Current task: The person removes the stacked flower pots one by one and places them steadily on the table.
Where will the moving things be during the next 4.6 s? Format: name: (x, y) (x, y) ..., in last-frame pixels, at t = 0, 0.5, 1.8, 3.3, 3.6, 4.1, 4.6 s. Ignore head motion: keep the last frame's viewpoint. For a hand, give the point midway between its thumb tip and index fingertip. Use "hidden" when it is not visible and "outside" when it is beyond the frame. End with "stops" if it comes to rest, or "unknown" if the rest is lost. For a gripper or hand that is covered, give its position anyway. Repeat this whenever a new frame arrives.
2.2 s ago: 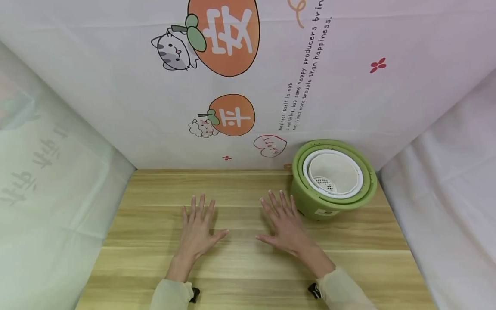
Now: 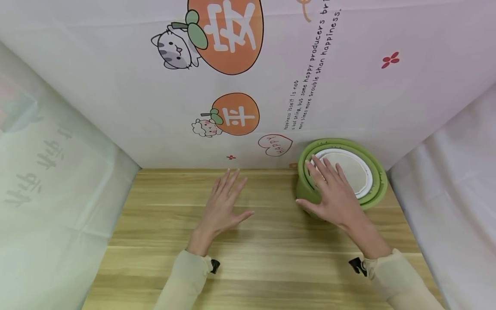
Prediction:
left hand: (254, 195) (264, 195) (287, 188) (313, 183) (319, 186) (326, 189) (328, 190)
right hand: (307, 182) (323, 175) (364, 175) (378, 170) stops

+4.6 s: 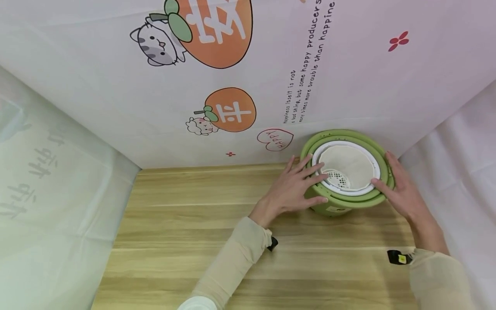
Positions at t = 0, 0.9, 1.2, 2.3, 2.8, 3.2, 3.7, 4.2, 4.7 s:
left hand: (332, 187) (341, 186) (342, 186) (340, 184) (338, 183) (339, 180) stops

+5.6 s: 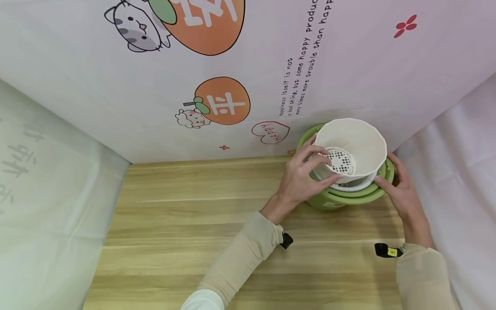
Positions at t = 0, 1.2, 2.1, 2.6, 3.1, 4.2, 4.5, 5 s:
small cream flower pot: (350, 151) (346, 144) (318, 140) (300, 139) (281, 139) (258, 143) (252, 146) (241, 148)
left hand: (340, 172) (334, 167) (308, 161) (293, 160) (276, 159) (257, 163) (252, 165) (243, 169)

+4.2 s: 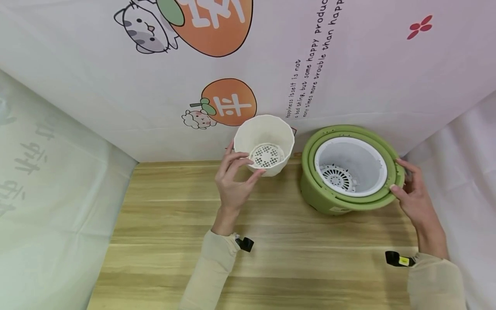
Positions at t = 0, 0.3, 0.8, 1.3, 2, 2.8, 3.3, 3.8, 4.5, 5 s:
small cream flower pot: (264, 146) (258, 148) (247, 150) (237, 152) (223, 156) (215, 159) (208, 161) (199, 162) (193, 167) (188, 167)
left hand: (263, 166) (257, 168) (248, 171) (239, 173) (227, 176) (221, 179) (213, 180) (205, 180) (199, 183) (196, 183)

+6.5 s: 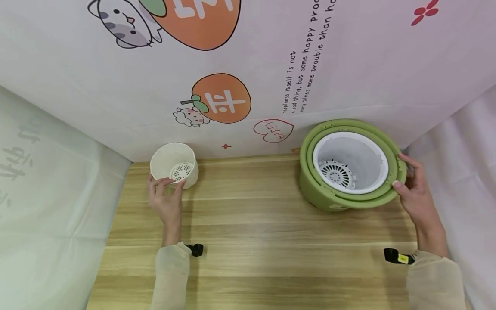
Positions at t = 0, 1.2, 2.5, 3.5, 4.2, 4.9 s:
left hand: (183, 183) (181, 181) (178, 181) (187, 179) (199, 178) (214, 175)

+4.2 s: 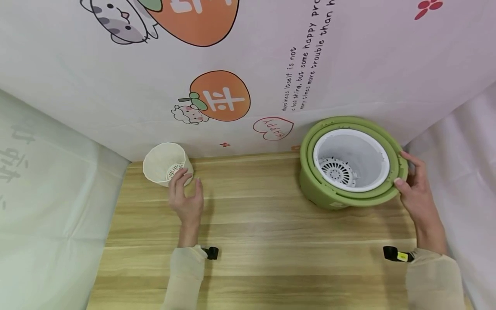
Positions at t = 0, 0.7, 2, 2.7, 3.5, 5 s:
left hand: (198, 177) (213, 173) (237, 169) (250, 170) (270, 170) (296, 175)

